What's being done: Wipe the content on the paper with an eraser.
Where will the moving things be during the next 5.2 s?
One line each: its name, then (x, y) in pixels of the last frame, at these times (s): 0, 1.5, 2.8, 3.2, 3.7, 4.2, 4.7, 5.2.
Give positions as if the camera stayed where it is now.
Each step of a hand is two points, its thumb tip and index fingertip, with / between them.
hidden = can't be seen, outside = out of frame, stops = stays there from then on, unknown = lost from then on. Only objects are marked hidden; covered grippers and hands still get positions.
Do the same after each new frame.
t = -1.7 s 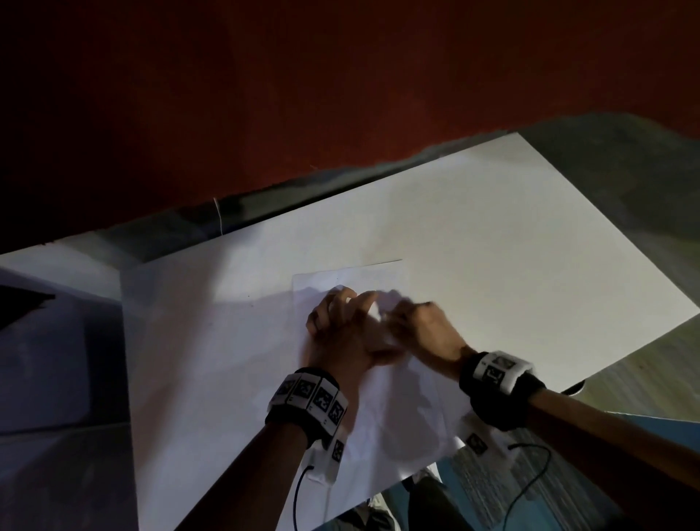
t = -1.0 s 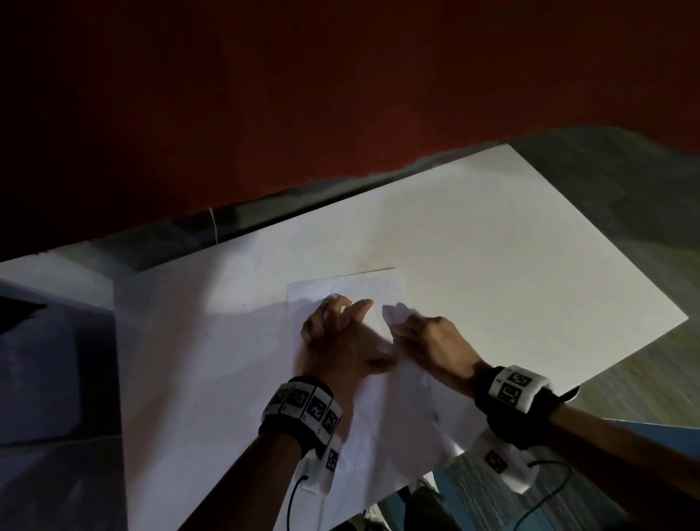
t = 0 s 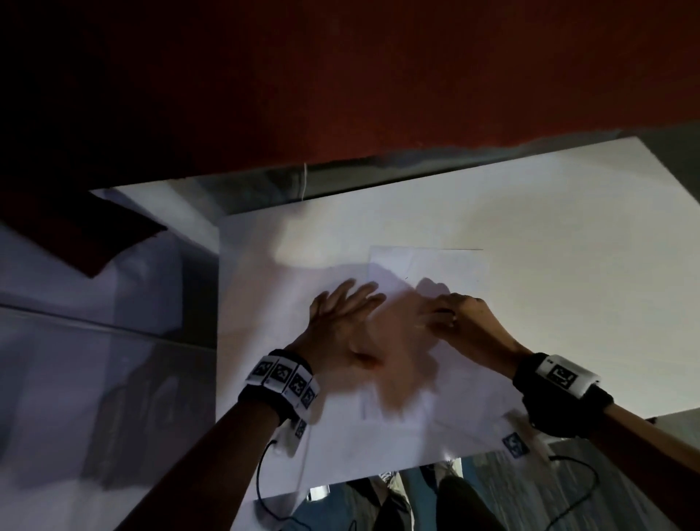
small white eraser: (427, 310) (395, 311) (389, 322) (386, 336) (398, 325) (409, 313) (400, 315) (400, 321)
right hand: (424, 327)/(422, 329) (402, 322)/(399, 328) (397, 331)/(390, 330) (391, 344)/(384, 341) (406, 332)/(402, 335) (414, 322)/(411, 323) (401, 325)/(413, 331) (405, 325)/(419, 332)

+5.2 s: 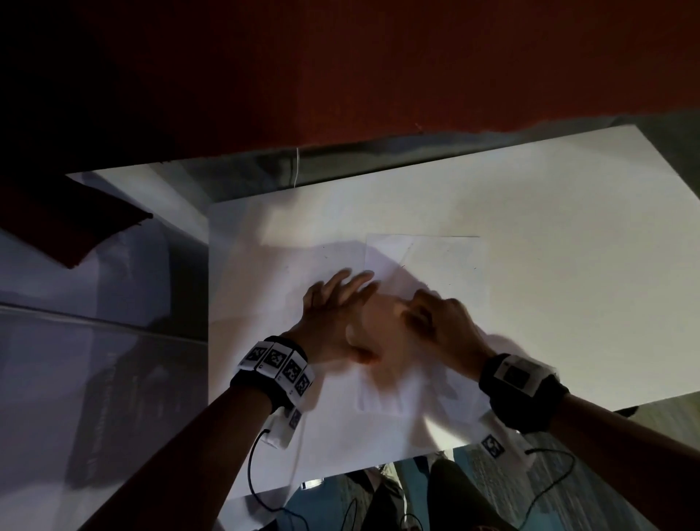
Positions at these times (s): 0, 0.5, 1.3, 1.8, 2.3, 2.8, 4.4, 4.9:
small white eraser: (399, 309) (397, 314) (393, 335) (392, 337) (393, 309) (389, 301) (399, 309) (391, 318)
left hand: (378, 360)/(375, 282) (378, 360)/(375, 282) (378, 360)/(377, 282) (380, 360)/(377, 282) (379, 360)/(377, 281) (378, 361)/(377, 281) (404, 360)/(396, 282) (403, 360)/(395, 282)
right hand: (403, 313)/(418, 320) (402, 318)/(415, 322) (399, 341)/(400, 336) (394, 344)/(400, 341) (396, 319)/(402, 317) (394, 311)/(395, 304) (405, 320)/(400, 320) (399, 327)/(396, 331)

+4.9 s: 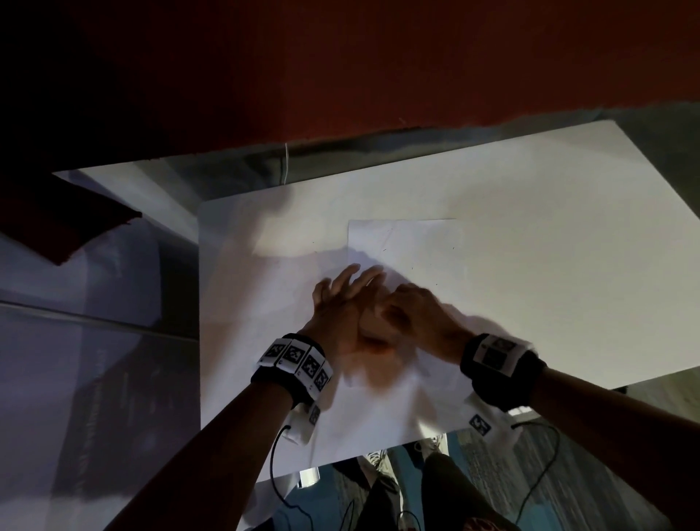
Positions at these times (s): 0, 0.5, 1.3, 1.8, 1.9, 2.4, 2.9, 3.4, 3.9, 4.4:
small white eraser: (380, 309) (374, 317) (389, 316) (378, 327) (393, 300) (426, 265) (398, 315) (399, 313) (406, 298) (408, 309)
left hand: (392, 350)/(383, 274) (391, 350)/(380, 274) (391, 349)/(381, 274) (390, 348)/(381, 278) (391, 349)/(382, 274) (392, 347)/(383, 269) (407, 336)/(394, 270) stops
right hand: (387, 317)/(384, 321) (383, 326)/(381, 332) (393, 324)/(396, 334) (385, 334)/(389, 343) (400, 308)/(402, 317) (426, 266)/(443, 287) (410, 324)/(397, 316) (407, 316)/(407, 315) (409, 304)/(409, 306) (412, 313)/(419, 324)

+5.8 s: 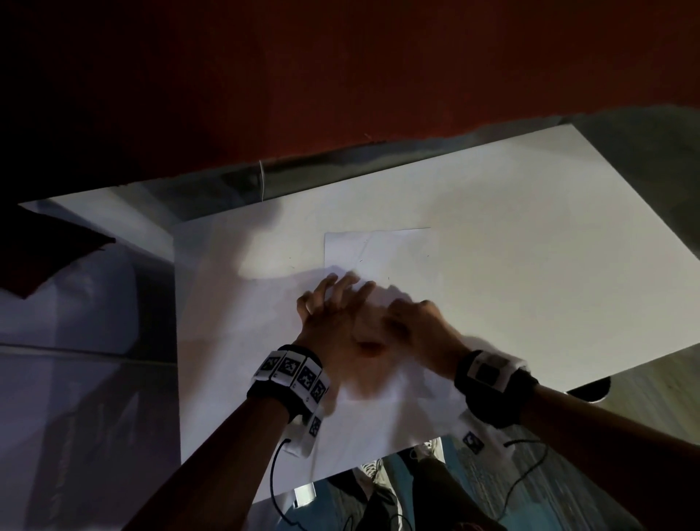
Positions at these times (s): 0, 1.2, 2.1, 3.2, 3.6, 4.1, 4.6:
small white eraser: (384, 314) (423, 290) (406, 303) (402, 314) (409, 293) (423, 294) (429, 287)
left hand: (386, 350)/(371, 283) (390, 347)/(380, 289) (400, 346)/(391, 279) (398, 344)/(387, 276) (394, 343)/(391, 280) (398, 344)/(390, 277) (421, 339)/(412, 280)
right hand: (390, 318)/(392, 323) (423, 290)/(437, 302) (410, 309)/(407, 318) (407, 318)/(403, 322) (415, 299)/(414, 305) (425, 305)/(422, 304) (435, 296)/(427, 284)

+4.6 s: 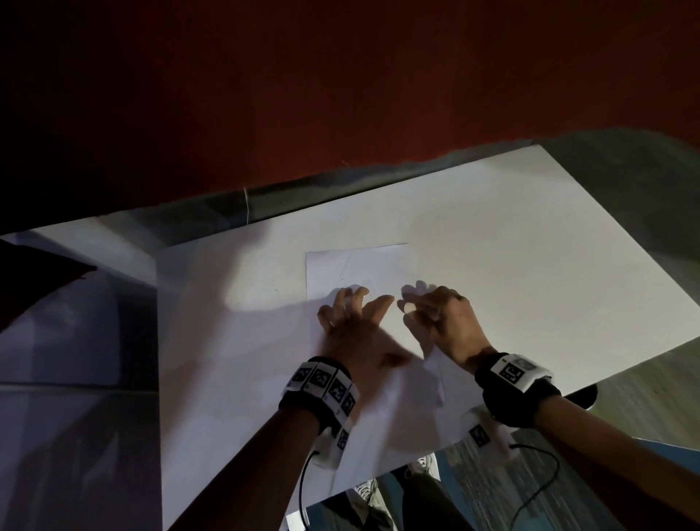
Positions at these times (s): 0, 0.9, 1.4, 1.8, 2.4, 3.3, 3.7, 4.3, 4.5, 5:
small white eraser: (409, 307) (401, 333) (404, 334) (409, 326) (418, 323) (419, 341) (421, 311) (358, 340) (350, 350) (335, 359)
left hand: (404, 358)/(393, 299) (406, 359)/(388, 297) (404, 362)/(388, 298) (400, 364)/(386, 298) (403, 366)/(388, 299) (405, 364)/(387, 297) (409, 358)/(386, 296) (338, 390)/(333, 330) (345, 394)/(335, 324) (343, 393)/(322, 320)
right hand: (415, 315)/(407, 303) (405, 336)/(397, 330) (407, 338)/(399, 330) (415, 332)/(406, 320) (423, 329)/(415, 321) (425, 348)/(413, 330) (423, 319)/(416, 309) (354, 344)/(362, 348) (350, 356)/(356, 354) (339, 364)/(345, 368)

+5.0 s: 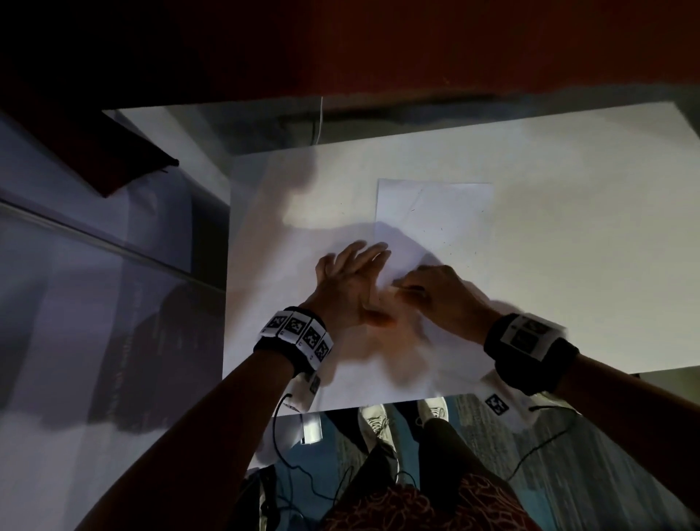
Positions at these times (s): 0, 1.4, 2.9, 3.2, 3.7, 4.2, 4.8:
small white eraser: (395, 288) (407, 266) (383, 294) (382, 294) (384, 273) (380, 293) (379, 297)
right hand: (399, 294)/(402, 298) (407, 267)/(410, 278) (386, 302)/(392, 311) (387, 304)/(393, 313) (391, 276)/(394, 285) (386, 298)/(383, 300) (383, 301)/(380, 301)

